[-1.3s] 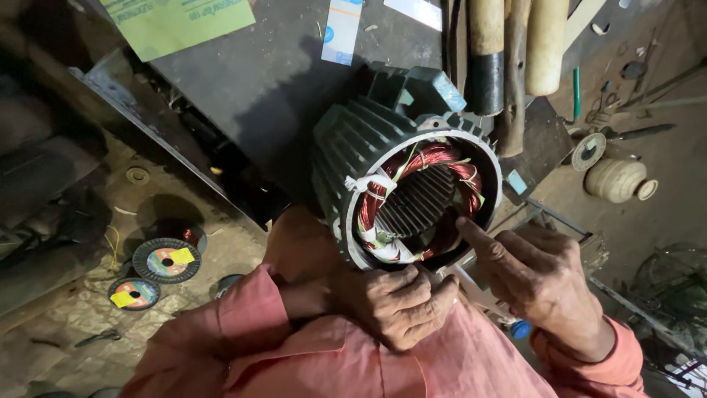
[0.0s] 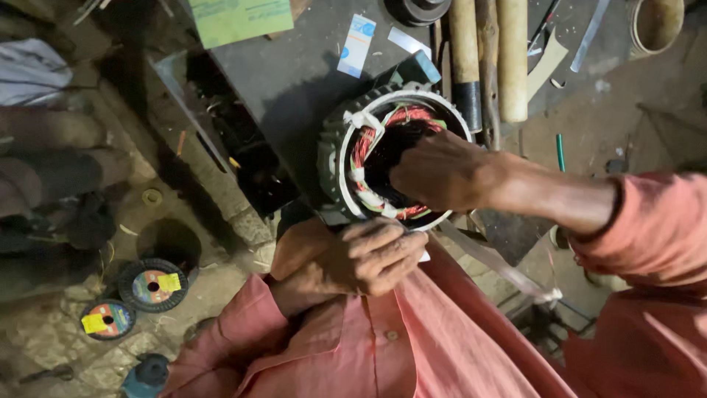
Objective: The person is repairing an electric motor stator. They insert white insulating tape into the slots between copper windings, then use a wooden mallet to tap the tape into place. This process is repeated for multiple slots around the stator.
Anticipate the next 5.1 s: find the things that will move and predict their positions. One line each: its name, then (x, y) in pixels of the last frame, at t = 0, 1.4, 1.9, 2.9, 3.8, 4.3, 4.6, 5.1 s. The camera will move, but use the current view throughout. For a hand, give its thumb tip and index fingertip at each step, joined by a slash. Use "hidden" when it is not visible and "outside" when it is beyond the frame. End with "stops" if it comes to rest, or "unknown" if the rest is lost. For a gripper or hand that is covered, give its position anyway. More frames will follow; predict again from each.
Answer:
electric motor stator with copper windings: (398, 157) (381, 146) (397, 158) stops
long white insulating tape: (486, 256) (404, 208) (407, 209) (410, 223) (427, 243) (426, 234) stops
left hand: (414, 251)/(416, 243) (386, 201)/(403, 196) (394, 200)/(408, 198) (385, 214)/(401, 206) (399, 232)/(409, 220) (406, 231)/(412, 219) stops
right hand: (404, 187)/(415, 185) (392, 167)/(395, 163) (393, 171)/(404, 164) (476, 113)/(464, 98) (449, 164)/(433, 177) (444, 159)/(439, 157) (425, 150)/(438, 147) (449, 200)/(423, 184)

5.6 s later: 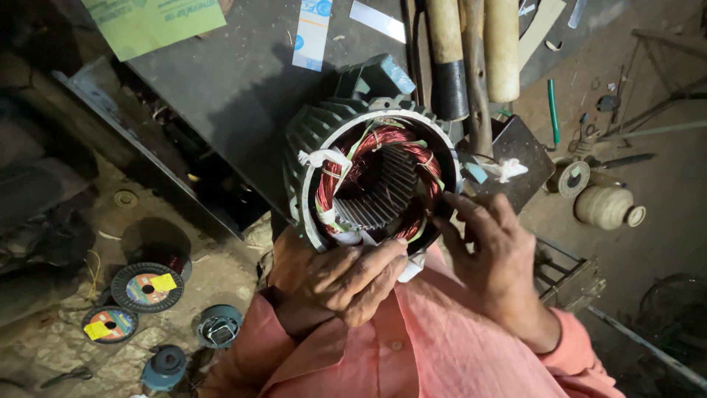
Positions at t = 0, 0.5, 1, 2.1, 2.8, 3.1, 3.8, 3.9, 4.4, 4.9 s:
long white insulating tape: (412, 269) (408, 229) (400, 165) (393, 173) (399, 172) (428, 190) (430, 175) (426, 162) (512, 292) (514, 289)
left hand: (387, 282)/(404, 254) (386, 266)/(389, 257) (404, 249)/(400, 249) (398, 197)/(380, 215) (403, 198)/(383, 215) (405, 203)/(384, 218) (405, 207)/(386, 215) (401, 200)/(379, 211) (405, 214)/(387, 223) (408, 211)/(382, 227)
right hand: (441, 222)/(452, 197) (476, 248)/(484, 248) (465, 267)/(458, 264) (443, 194)/(451, 145) (446, 223)/(439, 213) (566, 302)/(590, 310) (458, 241)/(493, 203) (433, 210)/(424, 195) (646, 321)/(620, 305) unknown

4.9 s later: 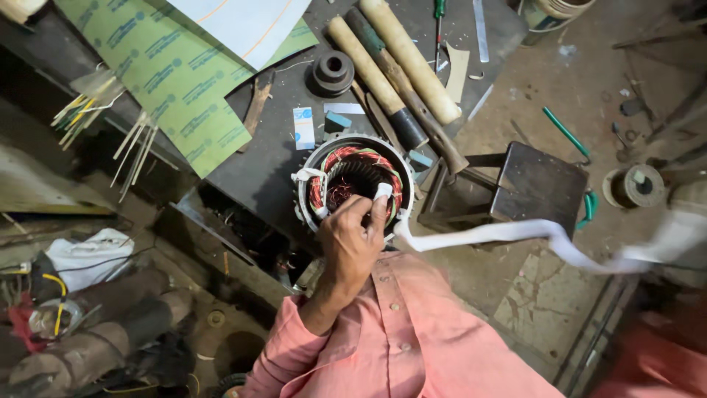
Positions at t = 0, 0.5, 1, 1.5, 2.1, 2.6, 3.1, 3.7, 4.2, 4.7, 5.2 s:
long white insulating tape: (492, 232) (378, 184) (370, 178) (368, 211) (371, 209) (380, 200) (378, 202) (387, 201) stops
left hand: (382, 198)/(372, 219) (376, 188)/(365, 211) (382, 187)/(369, 195) (371, 199)/(360, 219) (377, 201)/(365, 217) (388, 210)/(374, 208) (385, 215)/(374, 212) (363, 232)/(362, 226) (364, 240)/(367, 222) (365, 238)/(364, 223) (366, 231)/(367, 222)

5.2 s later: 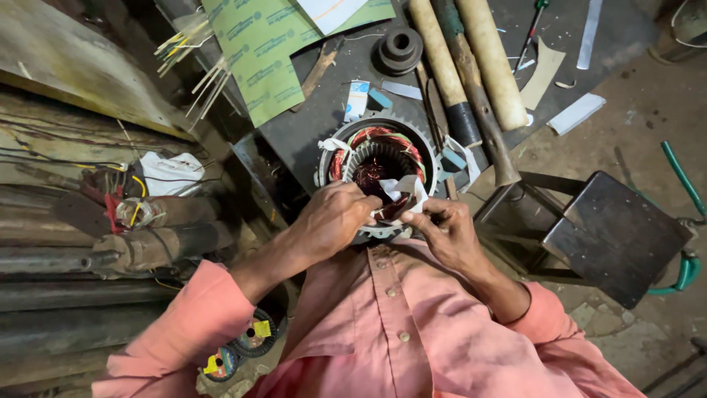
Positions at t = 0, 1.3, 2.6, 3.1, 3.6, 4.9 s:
electric motor stator with copper windings: (378, 171) (376, 170) (371, 170) (360, 163) (365, 166) (364, 175)
long white insulating tape: (408, 190) (401, 192) (400, 178) (386, 169) (385, 172) (517, 271)
left hand: (373, 215)/(378, 207) (370, 215)/(372, 209) (390, 215)/(383, 207) (390, 242)/(382, 204) (398, 238)/(390, 203) (469, 257)/(471, 239)
right hand: (406, 216)/(404, 216) (399, 213)/(403, 210) (394, 186)/(411, 183) (383, 187)/(394, 181) (404, 189)/(412, 175) unknown

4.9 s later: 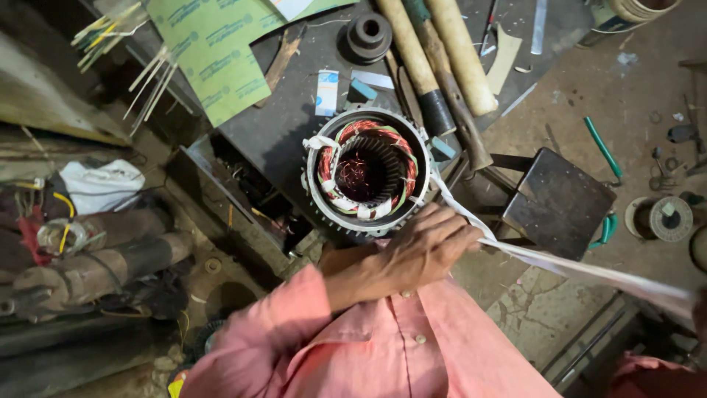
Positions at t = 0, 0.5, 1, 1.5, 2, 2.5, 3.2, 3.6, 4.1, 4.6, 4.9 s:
long white insulating tape: (519, 252) (481, 166) (428, 198) (419, 200) (410, 214) (410, 218) (420, 221) (425, 231) (472, 257) (407, 183) (404, 179)
flat dark metal file: (409, 97) (409, 97) (409, 97) (409, 97) (409, 97) (409, 97) (400, 84) (406, 100) (489, 45) (460, 178) (438, 188)
left hand: (471, 244)/(472, 227) (456, 230)/(451, 227) (455, 226)/(448, 224) (450, 211)/(442, 208) (429, 233)/(420, 234) (429, 234)/(422, 238) (434, 236)/(427, 240) (441, 249)/(436, 242) (465, 273)/(449, 258) (398, 176)/(395, 174) (398, 172)/(392, 172)

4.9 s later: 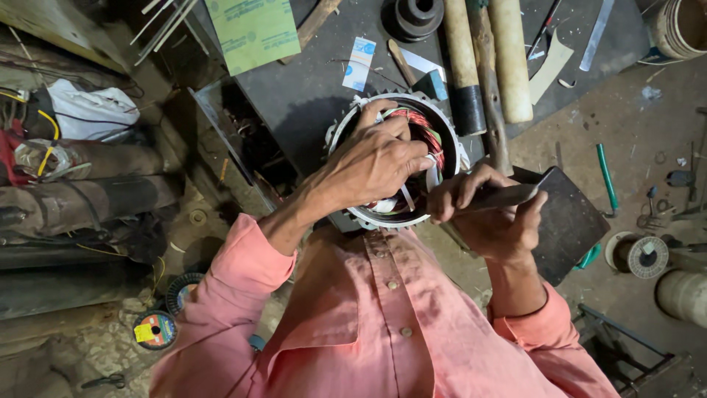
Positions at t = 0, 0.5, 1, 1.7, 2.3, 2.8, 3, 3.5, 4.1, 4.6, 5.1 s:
long white insulating tape: (431, 175) (434, 181) (433, 179) (431, 178) (434, 182) (430, 183) (430, 177) (432, 181) (422, 240) (402, 241) (400, 244)
wooden mallet with black end: (463, 61) (463, 61) (463, 61) (463, 61) (463, 61) (463, 61) (463, 61) (463, 61) (468, 29) (504, 38) (593, 239)
flat dark metal file: (492, 199) (471, 225) (460, 212) (458, 204) (490, 228) (435, 228) (450, 218) (464, 221) (435, 53) stops
left hand: (427, 166)/(420, 164) (430, 161)/(411, 164) (426, 161)/(415, 164) (425, 162)/(411, 164) (425, 159)/(415, 162) (424, 154)/(409, 158) (426, 154)/(414, 159) (425, 154)/(417, 162) (424, 276)/(421, 261) (402, 282)/(400, 274) (393, 258)/(398, 244)
right hand: (554, 196)/(466, 203) (526, 250)/(485, 251) (531, 184)/(490, 209) (498, 179)/(478, 180) (586, 209)/(560, 214) (500, 228)/(480, 224) (498, 205)/(481, 202) (556, 202)/(532, 204) (460, 70)/(476, 30) (507, 74)/(523, 33) (627, 224)/(635, 210)

